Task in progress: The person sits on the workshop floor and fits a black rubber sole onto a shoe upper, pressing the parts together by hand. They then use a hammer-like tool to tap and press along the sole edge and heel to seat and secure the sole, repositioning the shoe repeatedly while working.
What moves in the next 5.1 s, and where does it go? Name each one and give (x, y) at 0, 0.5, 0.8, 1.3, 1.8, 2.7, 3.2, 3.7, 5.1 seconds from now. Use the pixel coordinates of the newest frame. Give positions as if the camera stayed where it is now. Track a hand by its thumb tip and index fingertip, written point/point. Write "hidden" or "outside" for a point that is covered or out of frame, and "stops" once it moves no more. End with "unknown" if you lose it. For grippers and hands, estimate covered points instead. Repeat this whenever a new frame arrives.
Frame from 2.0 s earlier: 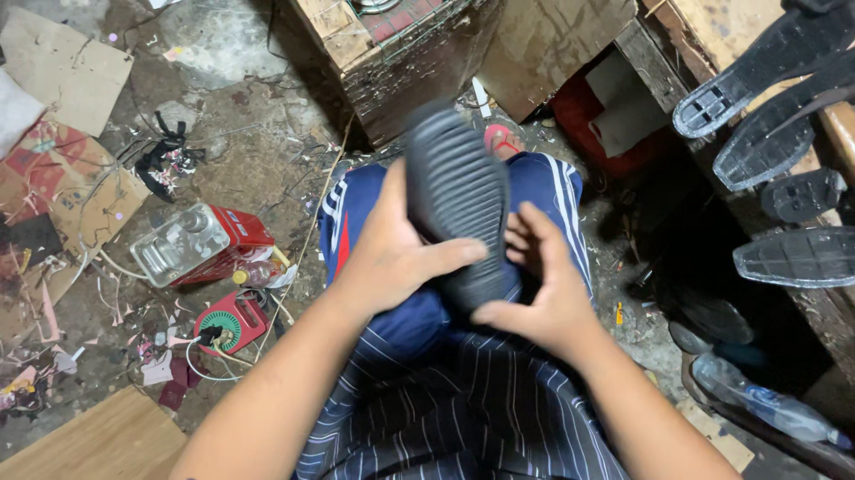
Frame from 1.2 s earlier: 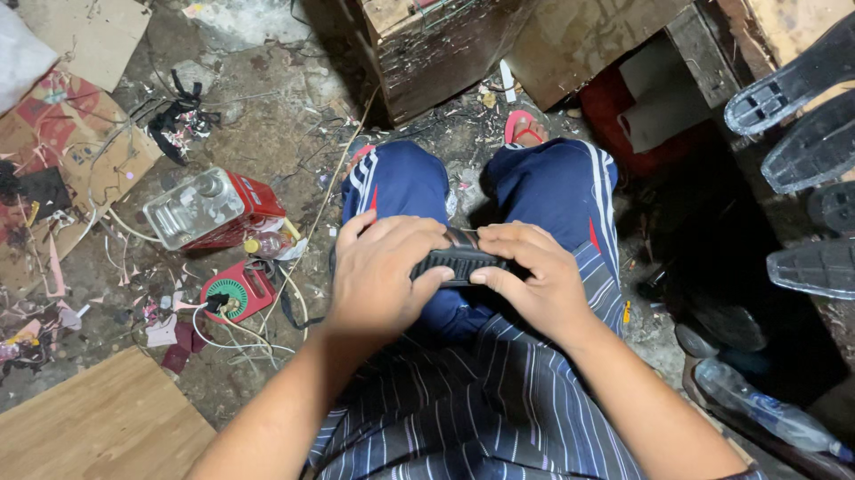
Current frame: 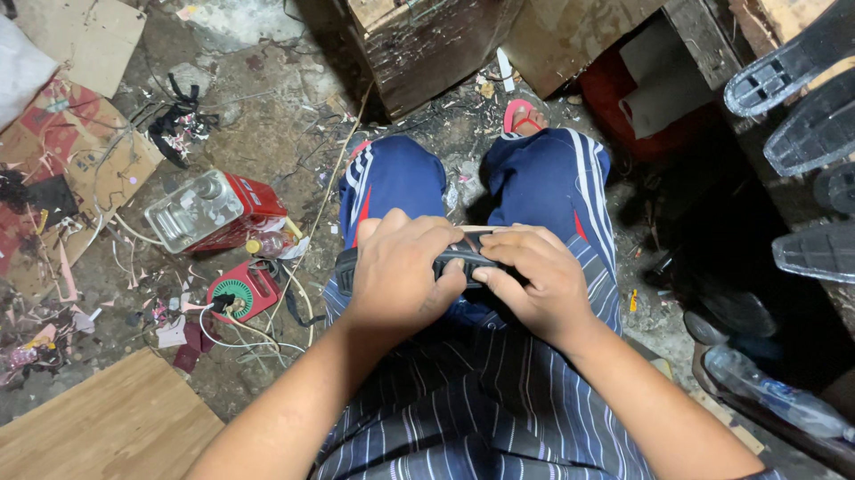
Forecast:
black shoe with ribbed rubber sole and brown-trimmed strap: (448, 261) (456, 262) (460, 262) (467, 268) (470, 261) (433, 265) (426, 268) (414, 269) (462, 260)
left hand: (460, 271)/(458, 242) (474, 268)/(458, 248) (478, 273)/(467, 246) (486, 285)/(470, 256) (486, 273)/(469, 251) (421, 278)/(412, 253) (419, 275)/(405, 262) (401, 284)/(390, 242) (471, 295)/(447, 218)
right hand: (478, 274)/(486, 250) (497, 277)/(516, 230) (510, 281)/(522, 253) (505, 291)/(507, 239) (507, 284)/(515, 234) (455, 277)/(460, 251) (448, 277)/(464, 237) (442, 284)/(439, 249) (491, 282)/(485, 232)

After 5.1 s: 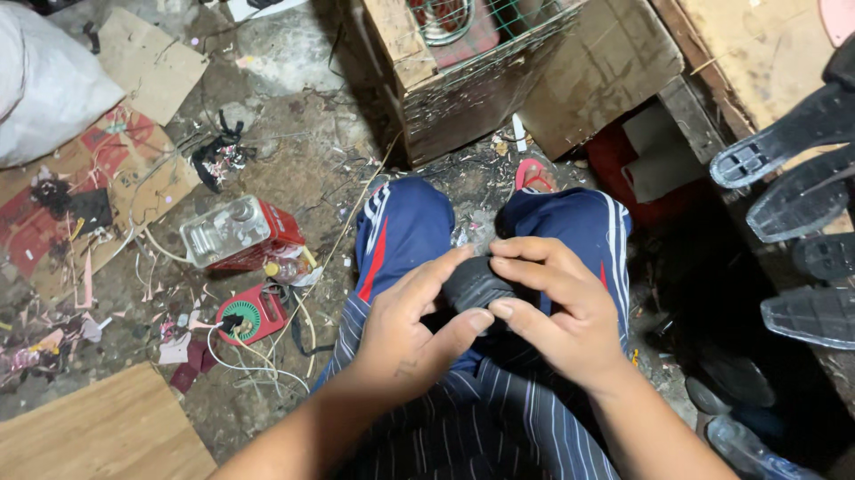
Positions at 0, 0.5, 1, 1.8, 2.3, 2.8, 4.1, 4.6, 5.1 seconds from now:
black shoe with ribbed rubber sole and brown-trimmed strap: (476, 289) (484, 290) (451, 299) (430, 297) (436, 298) (446, 301) (525, 292) (513, 294) (517, 282)
left hand: (482, 320)/(465, 252) (491, 311)/(481, 255) (438, 307)/(443, 259) (431, 309)/(427, 269) (426, 305)/(416, 276) (444, 318)/(433, 279) (502, 331)/(543, 265) (494, 333)/(531, 266) (506, 320)/(536, 258)
right hand: (500, 311)/(498, 266) (505, 302)/(514, 282) (473, 312)/(480, 288) (454, 309)/(460, 283) (448, 316)/(461, 267) (461, 318)/(461, 273) (580, 318)/(592, 287) (571, 319)/(584, 303) (572, 302)/(577, 278)

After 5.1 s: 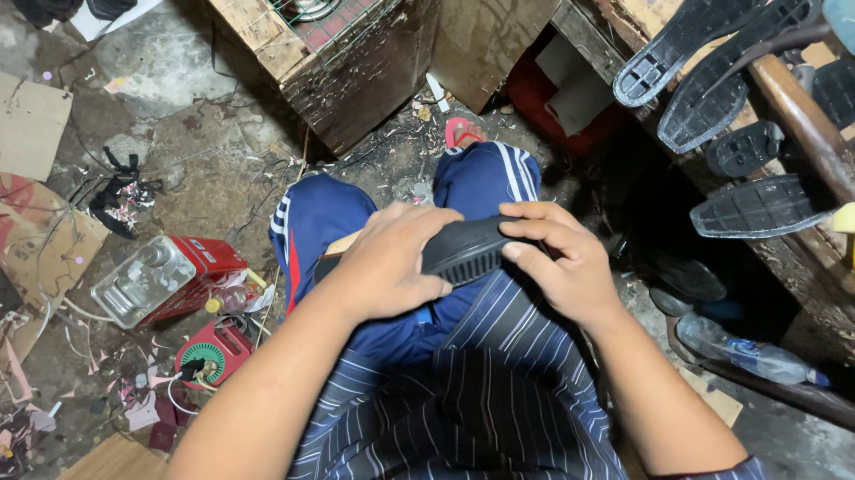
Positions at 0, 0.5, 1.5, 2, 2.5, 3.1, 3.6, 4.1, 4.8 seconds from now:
black shoe with ribbed rubber sole and brown-trimmed strap: (448, 253) (452, 254) (411, 249) (386, 249) (387, 246) (406, 219) (408, 213) (411, 210) (415, 203)
cobbler's hammer with wooden handle: (802, 115) (802, 115) (802, 115) (802, 115) (802, 115) (802, 115) (825, 48) (479, 232) (495, 245)
left hand: (446, 295)/(460, 224) (450, 293)/(469, 225) (368, 288)/(341, 229) (368, 280)/(341, 236) (369, 263)/(340, 230) (354, 222)/(341, 206) (352, 209)/(333, 196) (360, 206)/(345, 199) (362, 201)/(350, 193)
right hand: (509, 258)/(507, 233) (501, 257)/(510, 234) (474, 233)/(475, 211) (416, 261)/(416, 235) (408, 250)/(414, 208) (598, 117)/(624, 87) (806, 83)/(796, 96) (493, 277)/(507, 255) (509, 288)/(525, 274)

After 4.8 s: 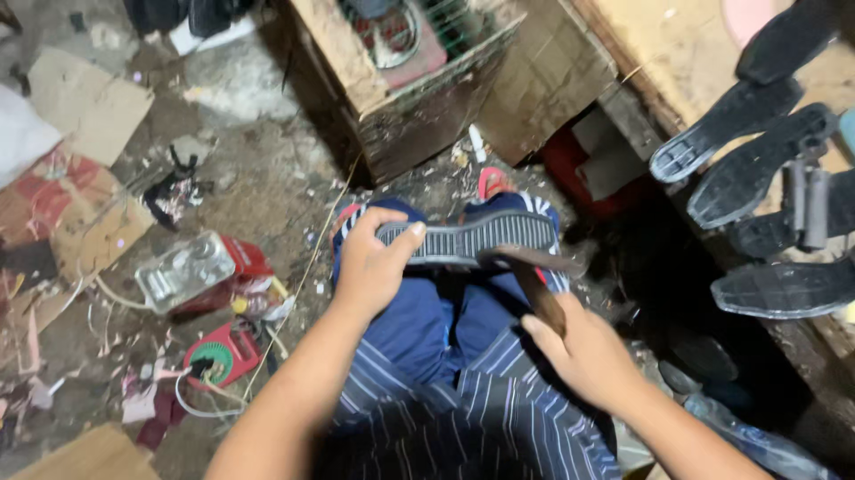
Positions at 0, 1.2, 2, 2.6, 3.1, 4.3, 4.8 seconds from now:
black shoe with ribbed rubber sole and brown-trimmed strap: (464, 241) (467, 250) (432, 311) (428, 309) (425, 307) (429, 309) (433, 298)
cobbler's hammer with wooden handle: (537, 291) (476, 282) (524, 307) (512, 291) (502, 280) (503, 258) (489, 211)
left hand: (418, 232)/(406, 224) (419, 282)/(405, 226) (403, 256)/(405, 237) (418, 257)/(411, 242) (414, 257)/(407, 241) (397, 228)/(393, 252) (406, 223)/(402, 242)
right hand: (540, 333)/(556, 322) (479, 324)/(495, 309) (510, 302)/(508, 319) (475, 305)/(494, 302) (467, 290)/(485, 288) (477, 267)/(487, 270) (470, 234)/(485, 237)

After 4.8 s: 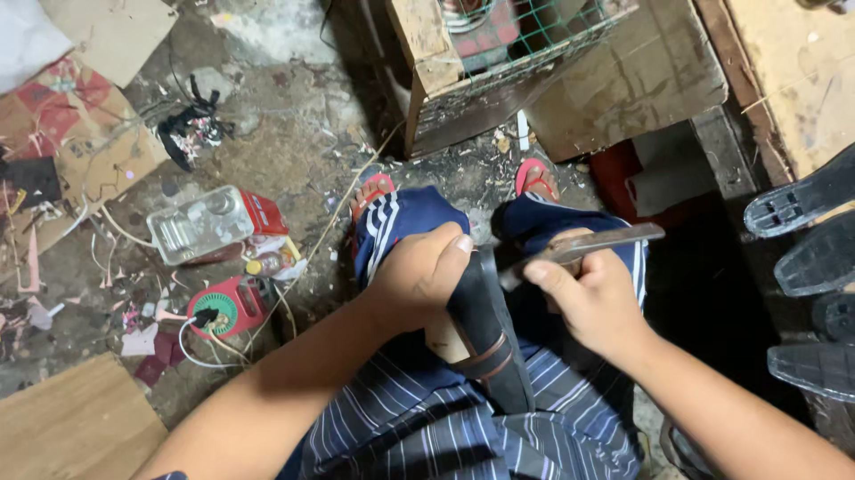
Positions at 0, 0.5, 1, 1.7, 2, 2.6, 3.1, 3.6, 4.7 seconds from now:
black shoe with ribbed rubber sole and brown-trimmed strap: (484, 331) (481, 330) (487, 358) (432, 284) (439, 252) (439, 262) (442, 246) (428, 308) (428, 322)
cobbler's hammer with wooden handle: (574, 256) (559, 231) (600, 346) (548, 360) (536, 355) (550, 327) (542, 296) (523, 386) (501, 267)
left hand: (468, 243)/(457, 259) (473, 266)/(461, 263) (493, 406)/(495, 339) (434, 314)/(430, 281) (440, 306)/(409, 274) (438, 303)/(424, 269) (447, 300)/(412, 264) (383, 281)/(403, 236) (406, 222)/(427, 235)
right hand: (535, 264)/(548, 268) (516, 254)/(529, 260) (555, 358)/(577, 357) (491, 374)/(519, 373) (482, 364)/(518, 366) (489, 334)/(514, 337) (487, 302)/(510, 310) (483, 406)/(511, 362) (460, 325)/(474, 315)

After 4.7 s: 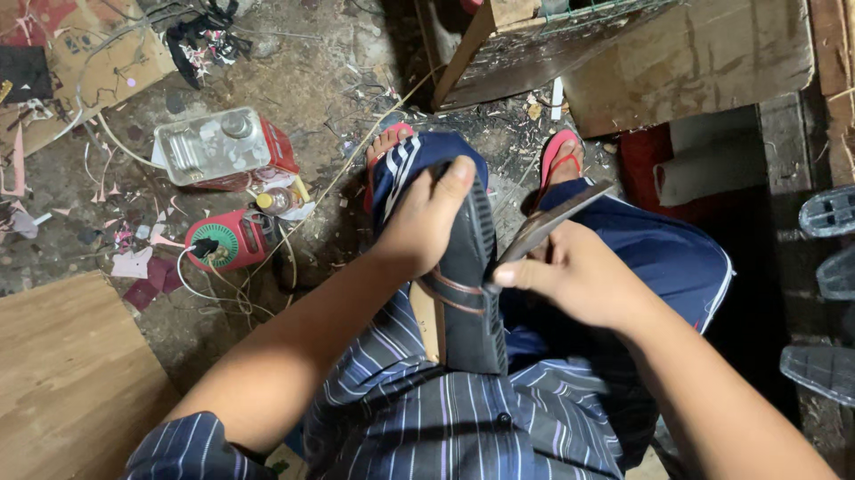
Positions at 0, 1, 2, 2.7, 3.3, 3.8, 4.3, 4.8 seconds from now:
black shoe with ribbed rubber sole and brown-trimmed strap: (465, 273) (479, 277) (476, 268) (482, 284) (586, 271) (557, 301) (478, 251) (468, 195)
cobbler's hammer with wooden handle: (550, 227) (593, 255) (584, 184) (605, 220) (706, 347) (668, 359) (592, 340) (613, 293)
left hand: (460, 164)/(474, 183) (493, 149)/(519, 164) (477, 147)/(495, 188) (506, 165)/(506, 183) (586, 322)/(653, 209) (567, 353)/(590, 240) (467, 228)/(486, 230) (485, 206)/(475, 179)
right hand: (499, 280)/(511, 273) (530, 262)/(551, 266) (537, 186)/(549, 198) (545, 228)/(567, 233) (643, 341)/(666, 334) (585, 348)/(620, 348) (531, 353)/(555, 341) (527, 298)/(551, 296)

